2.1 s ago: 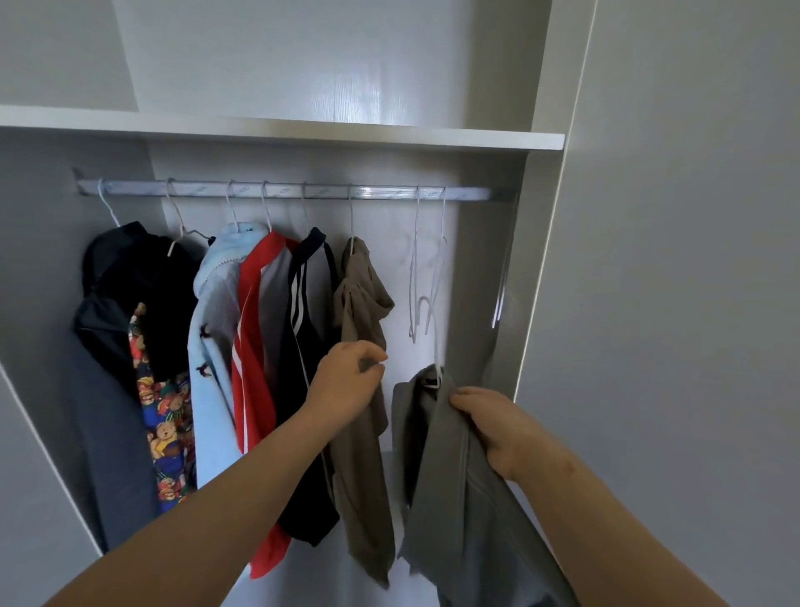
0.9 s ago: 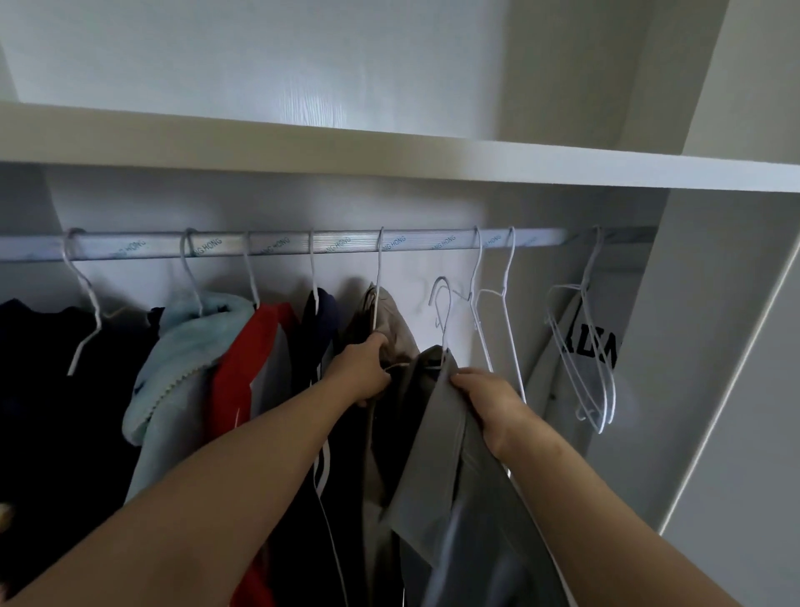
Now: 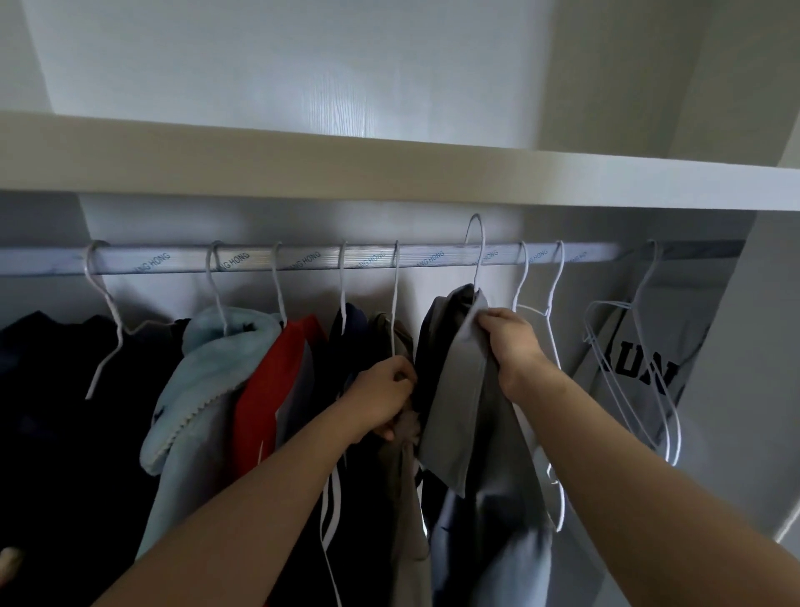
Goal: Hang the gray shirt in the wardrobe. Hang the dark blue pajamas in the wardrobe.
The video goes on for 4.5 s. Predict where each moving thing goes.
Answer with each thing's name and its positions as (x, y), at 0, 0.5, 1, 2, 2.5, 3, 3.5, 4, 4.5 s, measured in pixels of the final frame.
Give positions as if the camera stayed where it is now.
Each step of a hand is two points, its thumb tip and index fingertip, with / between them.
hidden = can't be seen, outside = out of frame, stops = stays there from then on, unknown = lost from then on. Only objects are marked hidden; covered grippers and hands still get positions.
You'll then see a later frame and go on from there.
gray collared shirt on a hanger: (485, 463) (470, 480) (449, 541) (449, 541) (449, 541) hidden hidden hidden hidden
brown hoodie on a hanger: (402, 469) (397, 480) (382, 528) (382, 528) (382, 528) hidden hidden hidden hidden
left hand: (405, 381)/(420, 382) (401, 377)/(414, 386) (407, 475)/(399, 440) unknown
right hand: (478, 321)/(468, 316) (465, 340)/(462, 339) (483, 457)/(484, 433) unknown

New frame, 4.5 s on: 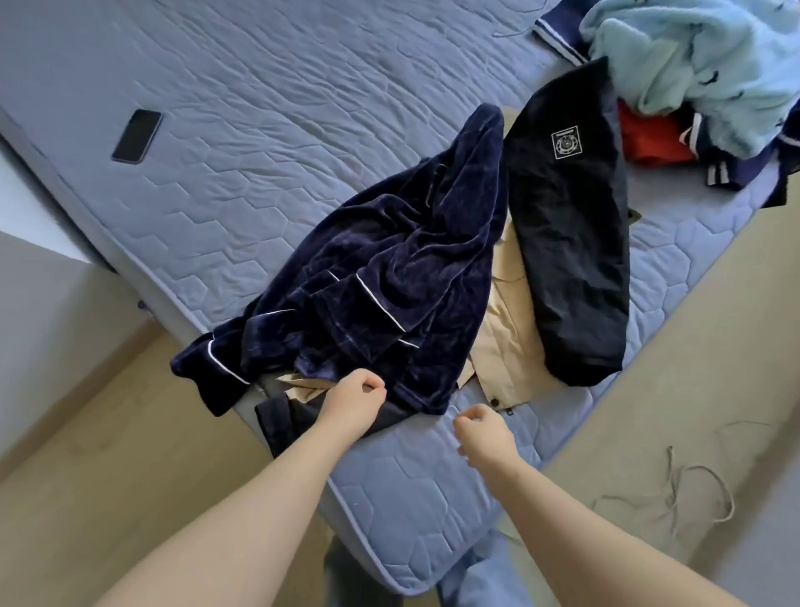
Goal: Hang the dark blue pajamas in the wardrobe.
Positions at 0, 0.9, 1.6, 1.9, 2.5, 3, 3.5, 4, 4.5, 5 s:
dark blue velvet pajama top: (381, 282) (397, 292) (385, 325) (375, 327) (338, 320) (299, 380) (264, 509) outside hidden hidden
left hand: (380, 387)/(386, 387) (412, 422)/(422, 423) (413, 399)/(413, 383) (372, 364)/(376, 365) (307, 365)/(337, 347) (151, 389)/(182, 335) unknown
right hand: (462, 424)/(456, 426) (454, 314)/(474, 315) (439, 335)/(448, 336) (418, 380)/(405, 365) (307, 389)/(313, 346) (170, 424)/(139, 413) unknown

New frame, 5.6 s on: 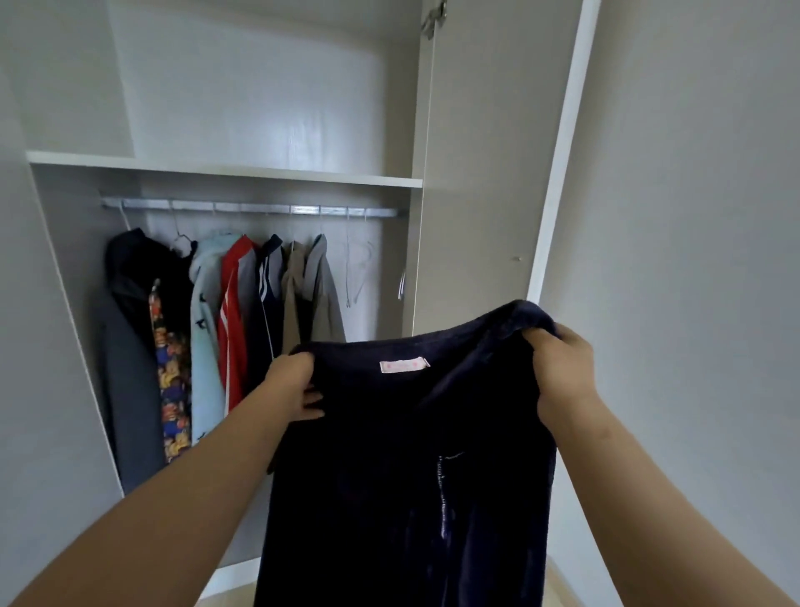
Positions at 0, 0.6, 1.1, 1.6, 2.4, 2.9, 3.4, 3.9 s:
dark blue velvet pajama top: (412, 469) (347, 388) (280, 339) (286, 320) (308, 294) (283, 316) (269, 365) (291, 397)
white wire hanger: (348, 263) (348, 263) (348, 263) (348, 263) (344, 254) (333, 266) (336, 318) (341, 342)
left hand: (317, 362)/(317, 364) (278, 284)/(281, 286) (261, 255)/(263, 255) (264, 257)/(271, 260) (277, 256)/(283, 252) (261, 266)/(268, 265) (265, 307)/(270, 307) (274, 334)/(273, 339)
right hand: (525, 335)/(515, 333) (413, 344)/(410, 333) (344, 299)/(335, 293) (342, 269)/(336, 267) (345, 254)/(343, 255) (334, 272)/(333, 273) (333, 332)/(334, 338) (362, 340)/(360, 345)

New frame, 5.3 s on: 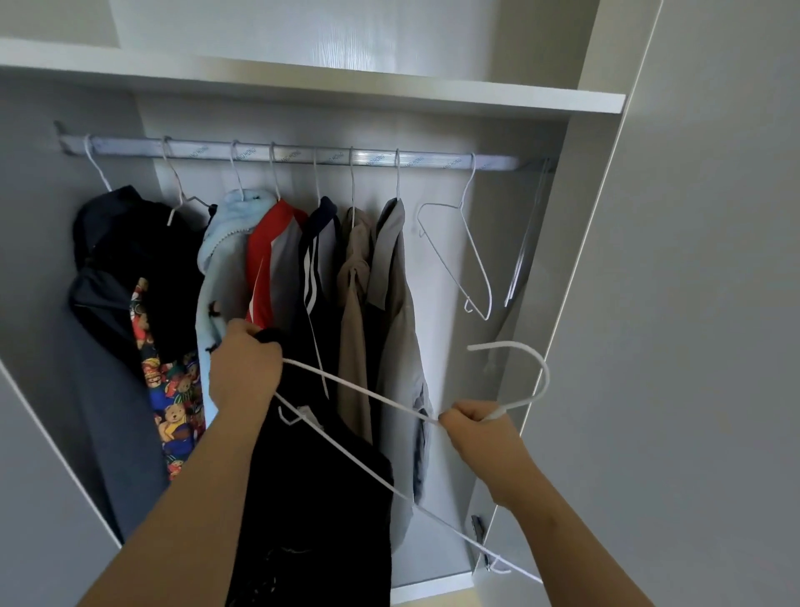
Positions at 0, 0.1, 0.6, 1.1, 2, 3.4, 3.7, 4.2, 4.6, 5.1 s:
dark blue velvet pajama top: (315, 507) (329, 514) (326, 496) (363, 487) (368, 467) (318, 445) (312, 453) (350, 455) (362, 451) (379, 454)
white wire hanger: (419, 444) (417, 445) (425, 428) (438, 414) (447, 298) (310, 289) (313, 305) (363, 313) (408, 319) (400, 294)
left hand: (270, 343)/(261, 327) (291, 356)/(283, 339) (279, 330)/(267, 316) (407, 363)/(406, 352) (405, 277)/(384, 273) (255, 289)/(243, 281) (270, 305)/(255, 303) (327, 320)/(309, 313) (340, 332)/(340, 316) (341, 305)/(320, 324)
right hand: (442, 417)/(465, 429) (439, 417)/(455, 430) (451, 394)/(460, 406) (446, 392)/(450, 403) (392, 392)/(391, 363) (473, 390)/(471, 386) (479, 384)/(478, 385) (419, 361)/(415, 324) (445, 339)/(465, 343) (492, 347)/(516, 342)

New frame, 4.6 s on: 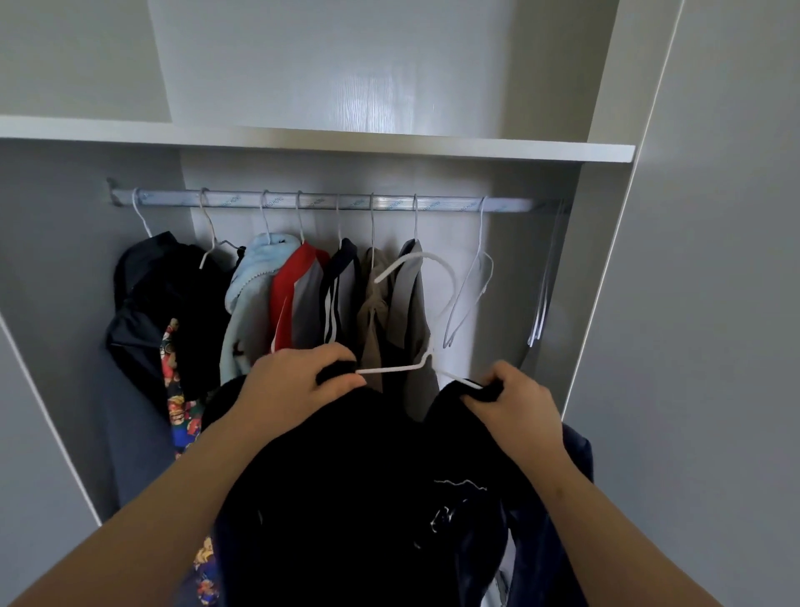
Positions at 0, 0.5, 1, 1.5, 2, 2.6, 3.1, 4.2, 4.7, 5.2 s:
gray collared shirt on a hanger: (414, 328) (414, 328) (414, 328) (414, 328) (414, 328) (414, 328) (451, 379) (392, 315) (398, 309) (401, 325)
dark blue velvet pajama top: (381, 501) (398, 505) (420, 527) (449, 543) (523, 573) (620, 601) (530, 477) (458, 347) (450, 338) (452, 354)
white wire hanger: (428, 365) (420, 341) (449, 355) (511, 374) (607, 437) (630, 454) (545, 372) (456, 242) (447, 246) (442, 251)
left hand: (361, 379)/(361, 360) (362, 351)/(342, 368) (386, 359)/(369, 369) (428, 384)/(395, 383) (465, 401)/(464, 400) (444, 397)/(456, 391) (471, 342)/(474, 327) (399, 278)/(411, 266) (408, 274)/(419, 264) (408, 286)/(416, 274)
right hand: (465, 385)/(485, 388) (512, 393)/(537, 389) (516, 381)/(551, 408) (498, 383)/(521, 399) (586, 441)/(624, 462) (605, 447)/(624, 469) (539, 395)/(538, 395) (460, 254)/(449, 247) (456, 253)/(446, 251) (447, 262)/(447, 256)

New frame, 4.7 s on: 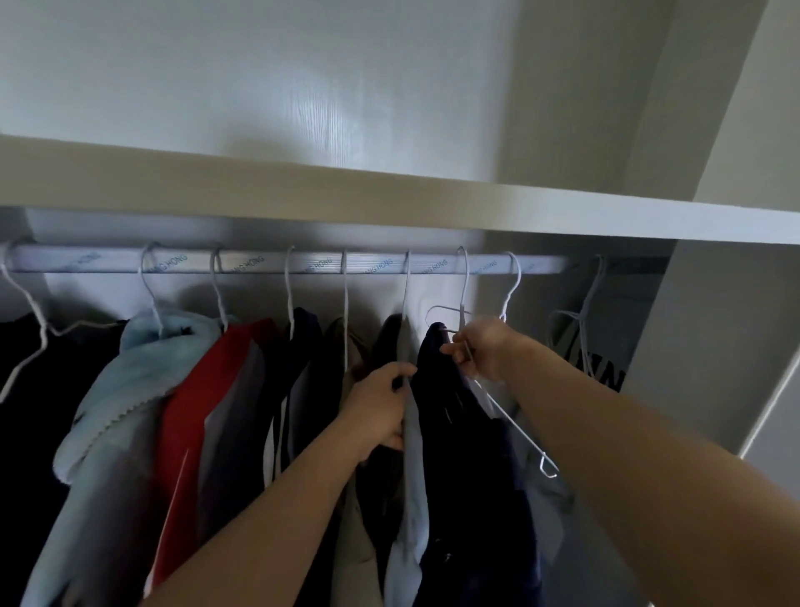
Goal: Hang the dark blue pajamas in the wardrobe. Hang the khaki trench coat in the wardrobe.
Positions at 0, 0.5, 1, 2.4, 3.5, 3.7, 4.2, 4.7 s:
gray collared shirt on a hanger: (402, 476) (408, 504) (438, 533) hidden hidden hidden hidden hidden
dark blue velvet pajama top: (475, 488) (480, 517) (413, 529) (413, 529) hidden hidden hidden hidden
white wire hanger: (465, 338) (457, 345) (501, 391) hidden hidden hidden hidden hidden
left hand: (406, 384)/(422, 367) (407, 408)/(420, 388) (463, 570)/(468, 551) unknown
right hand: (470, 340)/(457, 339) (463, 359)/(457, 344) (534, 551)/(518, 540) unknown

